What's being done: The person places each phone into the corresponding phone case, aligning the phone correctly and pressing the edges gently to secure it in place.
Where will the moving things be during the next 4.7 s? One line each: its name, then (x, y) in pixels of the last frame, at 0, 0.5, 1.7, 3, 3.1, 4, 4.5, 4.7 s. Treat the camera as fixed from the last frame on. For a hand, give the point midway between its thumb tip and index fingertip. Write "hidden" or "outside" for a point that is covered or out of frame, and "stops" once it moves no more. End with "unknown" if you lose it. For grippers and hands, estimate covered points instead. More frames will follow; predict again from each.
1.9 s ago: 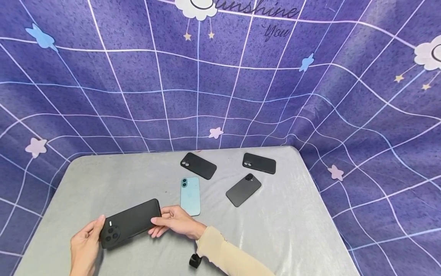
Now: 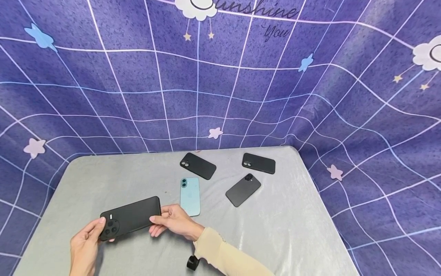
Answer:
large phone in black case with round camera: (131, 218) (131, 217) (127, 222) (127, 220) (128, 220) (129, 224) (132, 227) (132, 231)

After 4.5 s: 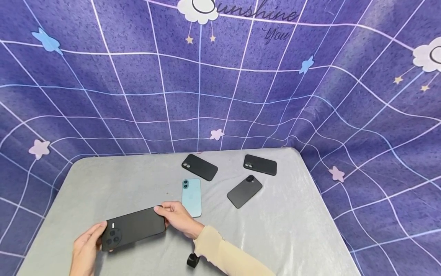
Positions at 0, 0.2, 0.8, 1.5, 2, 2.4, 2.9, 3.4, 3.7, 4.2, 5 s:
left hand: (104, 222) (107, 222) (109, 223) (103, 221) (102, 224) (107, 225) (107, 225) (107, 227) (106, 228) (104, 221) (111, 206)
right hand: (149, 214) (149, 215) (151, 217) (148, 223) (150, 222) (149, 220) (150, 221) (150, 223) (151, 223) (145, 232) (138, 239)

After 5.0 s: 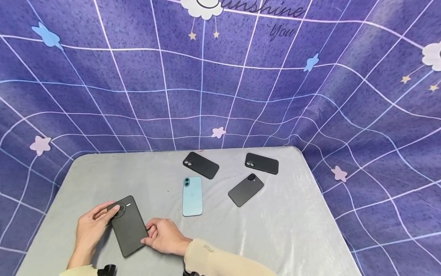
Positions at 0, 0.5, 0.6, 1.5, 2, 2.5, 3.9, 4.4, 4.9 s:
left hand: (112, 204) (113, 202) (114, 202) (118, 200) (119, 202) (118, 206) (175, 199) (185, 193) (187, 193)
right hand: (139, 236) (138, 237) (139, 236) (139, 234) (139, 234) (160, 227) (200, 174) (199, 163) (199, 166)

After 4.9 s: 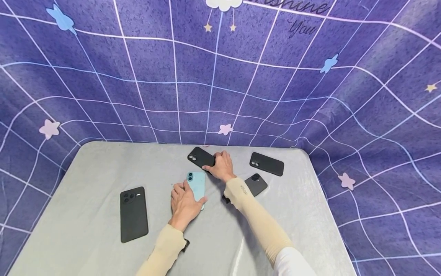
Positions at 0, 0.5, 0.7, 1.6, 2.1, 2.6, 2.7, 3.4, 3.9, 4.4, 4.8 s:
light teal phone: (196, 189) (197, 190) (197, 190) (196, 191) (197, 191) (197, 194) (196, 195) (190, 201) (184, 200) stops
black phone case: (204, 159) (204, 159) (204, 159) (206, 162) (209, 164) (210, 167) (211, 168) (214, 178) (210, 189) (200, 195) (195, 194)
left hand: (190, 188) (190, 188) (190, 188) (188, 186) (187, 184) (186, 190) (185, 191) (177, 197) (171, 198) (175, 196) (176, 196)
right hand: (204, 162) (204, 162) (204, 162) (207, 160) (212, 163) (214, 167) (214, 169) (217, 178) (214, 190) (205, 196) (200, 196)

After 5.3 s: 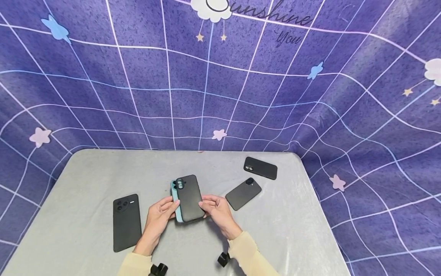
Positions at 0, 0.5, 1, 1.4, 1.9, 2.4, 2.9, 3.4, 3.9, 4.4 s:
black phone case: (189, 198) (189, 198) (190, 198) (189, 200) (189, 201) (189, 202) (190, 204) (189, 214) (187, 227) (188, 231)
left hand: (172, 200) (173, 199) (175, 200) (176, 200) (176, 201) (175, 201) (176, 202) (171, 200) (174, 202) (174, 212)
right hand: (195, 200) (194, 201) (193, 203) (192, 205) (191, 206) (190, 207) (191, 210) (193, 217) (192, 227) (192, 228)

